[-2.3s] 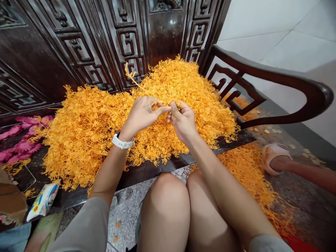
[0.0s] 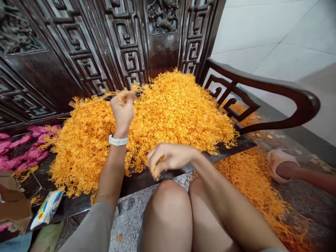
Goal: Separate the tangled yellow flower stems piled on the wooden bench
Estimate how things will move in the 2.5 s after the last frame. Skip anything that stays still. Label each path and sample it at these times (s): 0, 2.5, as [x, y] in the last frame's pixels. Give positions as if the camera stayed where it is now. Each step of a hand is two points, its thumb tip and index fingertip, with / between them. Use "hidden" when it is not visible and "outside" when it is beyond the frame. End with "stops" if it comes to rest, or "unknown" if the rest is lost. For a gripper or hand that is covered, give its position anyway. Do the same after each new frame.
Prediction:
yellow branched flower stem: [113, 94] [60, 244]
left hand: [138, 90]/[137, 102] [63, 231]/[80, 226]
right hand: [154, 171]/[157, 172] [100, 220]/[92, 183]

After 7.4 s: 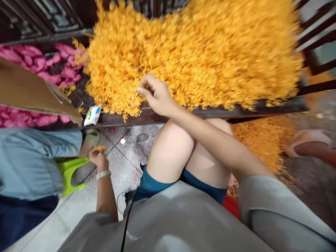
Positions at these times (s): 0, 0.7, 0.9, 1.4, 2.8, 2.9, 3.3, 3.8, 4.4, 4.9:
yellow branched flower stem: [99, 149] [151, 66] [192, 1] [230, 43] [186, 51] [184, 51] [183, 37] [193, 29] [181, 29] [181, 39]
right hand: [138, 88]/[143, 91] [153, 108]/[151, 110] [166, 100]/[162, 101] [258, 24]/[270, 19] [195, 28]/[201, 30] [195, 33]/[204, 33] [209, 16]/[202, 22] [209, 8]/[198, 20] [205, 10]/[193, 34] [177, 36]/[181, 44]

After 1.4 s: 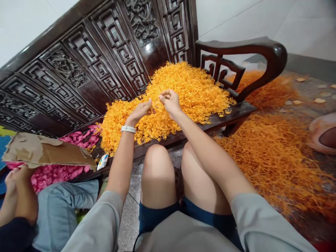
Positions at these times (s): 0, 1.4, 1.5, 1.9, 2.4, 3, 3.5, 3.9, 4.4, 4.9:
yellow branched flower stem: [153, 105] [141, 111] [140, 112] [137, 108] [139, 104] [134, 106] [135, 109] stops
left hand: [153, 98]/[153, 110] [143, 108]/[139, 108] [140, 107]/[137, 108] [132, 98]/[134, 100] [139, 103]/[137, 104] [136, 103]/[135, 104] [134, 103]/[134, 104] [133, 105]/[133, 107] [131, 106]/[130, 106] [132, 107]/[130, 108]
right hand: [159, 96]/[162, 94] [141, 103]/[144, 102] [143, 104]/[147, 103] [144, 98]/[144, 100] [140, 98]/[140, 101] [138, 99]/[140, 105] [132, 109]/[136, 111] [136, 105]/[138, 107] stops

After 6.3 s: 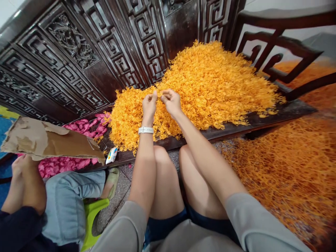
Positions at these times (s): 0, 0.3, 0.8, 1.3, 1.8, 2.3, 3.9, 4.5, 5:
yellow branched flower stem: [158, 95] [161, 96] [170, 93] [165, 92] [178, 89] [170, 94] [119, 96] [129, 99] [154, 85]
left hand: [157, 91]/[156, 98] [162, 95]/[160, 95] [171, 91]/[171, 93] [165, 87]/[167, 88] [182, 88]/[182, 92] [171, 90]/[172, 93] [104, 90]/[110, 82] [118, 90]/[126, 87] [155, 81]/[158, 86]
right hand: [158, 96]/[160, 95] [161, 94]/[162, 96] [169, 96]/[172, 97] [179, 84]/[183, 68] [179, 87]/[180, 81] [172, 93]/[179, 101] [191, 90]/[191, 87] [164, 108]/[162, 109] [164, 102]/[165, 100]

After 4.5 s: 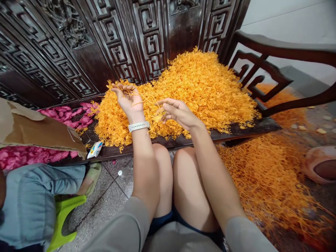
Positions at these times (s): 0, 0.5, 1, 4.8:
yellow branched flower stem: [124, 90] [153, 79] hidden [213, 99]
left hand: [113, 78]/[122, 76] [154, 75]/[156, 81] unknown
right hand: [161, 105]/[157, 106] [161, 98]/[161, 97] [165, 98]/[166, 103] [190, 135]/[187, 129]

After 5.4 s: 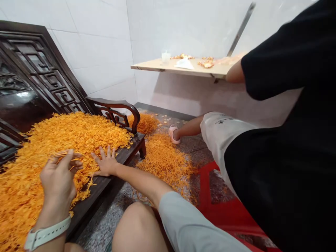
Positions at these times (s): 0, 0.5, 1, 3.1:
right hand: [90, 177]/[92, 153] [92, 173]/[94, 154] [105, 156]/[112, 142] outside

